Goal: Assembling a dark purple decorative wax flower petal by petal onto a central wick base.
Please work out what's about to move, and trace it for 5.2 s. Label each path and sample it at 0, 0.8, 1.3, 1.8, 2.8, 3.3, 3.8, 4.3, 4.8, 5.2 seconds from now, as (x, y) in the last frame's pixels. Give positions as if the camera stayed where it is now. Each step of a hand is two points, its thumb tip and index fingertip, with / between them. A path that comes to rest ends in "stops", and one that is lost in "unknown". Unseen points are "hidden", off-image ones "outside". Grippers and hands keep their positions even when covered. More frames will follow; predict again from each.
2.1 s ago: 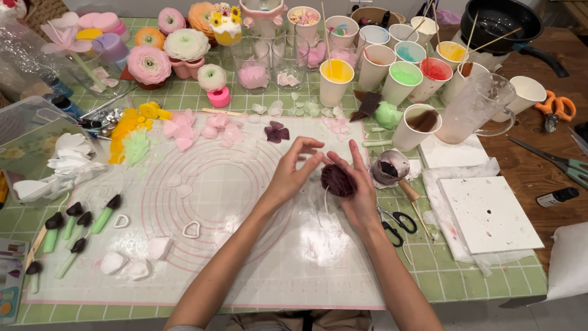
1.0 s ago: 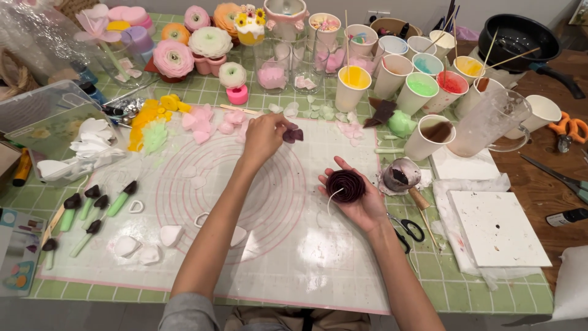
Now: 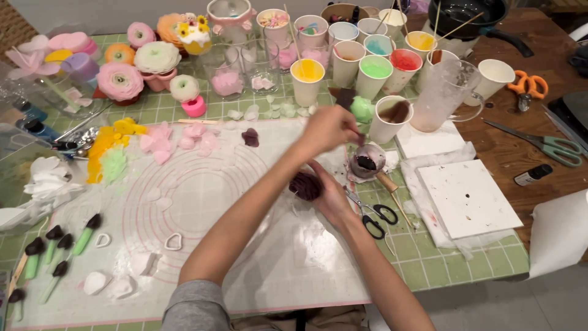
dark purple wax petal: (359, 139) (333, 150) (314, 157) hidden hidden hidden hidden hidden hidden hidden
left hand: (357, 140)/(354, 133) (360, 150)/(362, 147) (306, 154)/(308, 150) (304, 180)/(308, 176) (297, 181)/(302, 179) (296, 183)/(301, 181) (307, 183)/(307, 182) (311, 183)/(312, 183) (309, 172)/(316, 173) (308, 165)/(314, 168)
right hand: (320, 168)/(307, 160) (320, 167)/(300, 158) (329, 160)/(307, 153) (321, 164)/(306, 149) (314, 173)/(311, 149) (314, 175)/(310, 148) (337, 162)/(307, 150) (340, 162)/(311, 149) (339, 164)/(314, 146) (339, 163)/(315, 146)

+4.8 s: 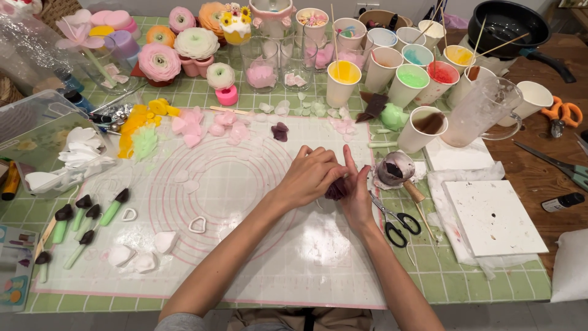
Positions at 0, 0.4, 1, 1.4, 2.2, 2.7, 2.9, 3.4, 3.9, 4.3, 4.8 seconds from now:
dark purple wax flower with wick: (336, 188) (337, 186) (334, 175) (337, 173) (325, 181) (324, 182) (330, 181) (329, 172) (334, 179) (335, 184) (333, 186)
dark purple wax petal: hidden hidden hidden hidden hidden (352, 127) (390, 146) (382, 143) (373, 140) (338, 165) hidden
left hand: (340, 172)/(345, 173) (339, 165)/(344, 168) (338, 190)/(330, 154) (343, 195)/(335, 152) (280, 124)/(279, 119) (348, 126)/(348, 120) (388, 143)/(387, 137) (387, 160)/(395, 154) (368, 141)/(368, 136) (333, 167)/(333, 164) (331, 179)/(334, 179)
right hand: (370, 166)/(344, 147) (369, 165)/(344, 146) (371, 170)/(347, 144) (374, 164)/(340, 145) (348, 169)/(321, 154) (349, 165)/(323, 155) (359, 161)/(326, 157) (355, 161)/(330, 156) (370, 161)/(339, 148) (365, 160)/(334, 148) (346, 169)/(333, 149)

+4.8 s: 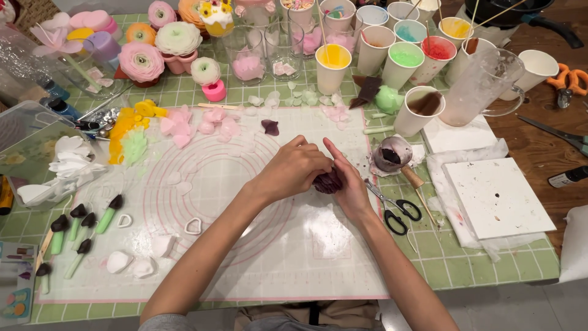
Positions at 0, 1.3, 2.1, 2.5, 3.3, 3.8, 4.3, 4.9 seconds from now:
dark purple wax flower with wick: (327, 179) (323, 178) (327, 179) (326, 178) (323, 178) (322, 179) (330, 173) (340, 165)
left hand: (322, 173)/(326, 172) (314, 168)/(326, 165) (325, 177)/(331, 170) (324, 174)/(329, 170) (321, 165)/(323, 162) (322, 162)/(322, 161) (324, 151)/(329, 147) (341, 192)/(345, 139)
right hand: (338, 160)/(325, 141) (333, 163)/(329, 139) (334, 165)/(333, 136) (337, 165)/(330, 138) (335, 170)/(328, 139) (335, 171)/(329, 139) (345, 155)/(332, 136) (352, 156)/(335, 149)

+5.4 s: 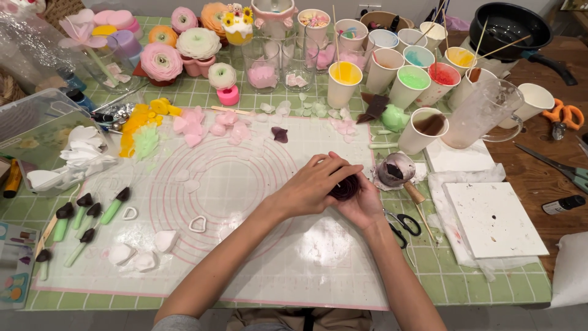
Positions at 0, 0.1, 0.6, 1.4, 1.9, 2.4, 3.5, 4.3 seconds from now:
dark purple wax flower with wick: (344, 185) (341, 183) (334, 187) (339, 181) (331, 186) (332, 182) (334, 188) (342, 183)
dark purple wax petal: hidden hidden hidden (286, 133) (402, 148) hidden (396, 160) hidden
left hand: (333, 201)/(360, 165) (333, 200)/(356, 161) (289, 136)/(280, 129) (279, 131)/(282, 127) (399, 151)/(412, 137) (398, 162)/(402, 161) (392, 155)/(395, 150) (341, 166)/(348, 168)
right hand: (356, 165)/(331, 155) (354, 167)/(336, 163) (344, 174)/(329, 154) (357, 162)/(339, 152) (348, 168)/(334, 164) (348, 164)/(328, 159) (350, 164)/(328, 159) (365, 160)/(341, 148)

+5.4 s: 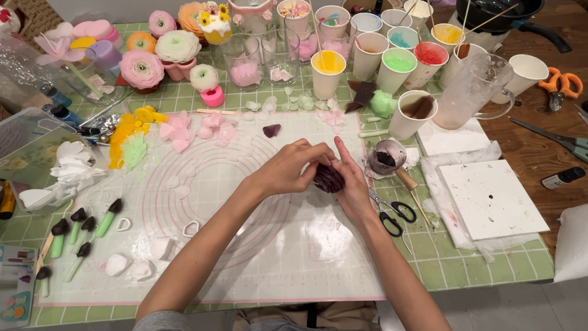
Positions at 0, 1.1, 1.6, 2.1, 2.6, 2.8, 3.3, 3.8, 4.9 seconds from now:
dark purple wax flower with wick: (329, 177) (327, 179) (324, 180) (323, 181) (326, 176) (329, 170) (333, 166) (331, 175) (319, 180)
left hand: (312, 166)/(330, 159) (307, 173)/(325, 164) (314, 171)/(328, 163) (317, 170)/(326, 162) (313, 146)/(323, 142) (317, 154)/(317, 139) (332, 192)/(330, 145) (294, 147)/(295, 119) (372, 138)/(372, 131)
right hand: (336, 165)/(336, 138) (334, 165)/(334, 138) (335, 171)/(333, 137) (336, 170)/(330, 139) (337, 164)/(337, 137) (344, 157)/(345, 133) (347, 160)/(335, 142) (339, 160)/(323, 145) (337, 160)/(322, 153)

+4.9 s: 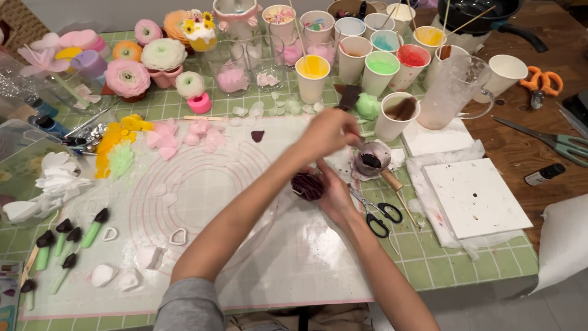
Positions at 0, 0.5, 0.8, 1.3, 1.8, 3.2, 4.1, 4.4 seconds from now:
dark purple wax flower with wick: (308, 185) (310, 187) (313, 190) (314, 183) (315, 185) (312, 181) (317, 182) (330, 172)
dark purple wax petal: (356, 142) (369, 149) (376, 153) (317, 163) hidden hidden hidden hidden
left hand: (356, 142)/(356, 136) (367, 151)/(371, 147) (371, 149)/(371, 145) (314, 159)/(315, 152) (312, 176)/(316, 174) (301, 169)/(312, 165) (308, 170)/(315, 164) (322, 194)/(320, 148)
right hand: (324, 165)/(309, 159) (323, 162)/(310, 151) (325, 162)/(308, 153) (333, 159)/(316, 145) (325, 166)/(316, 145) (321, 167)/(323, 142) (326, 166)/(321, 141) (340, 160)/(323, 146)

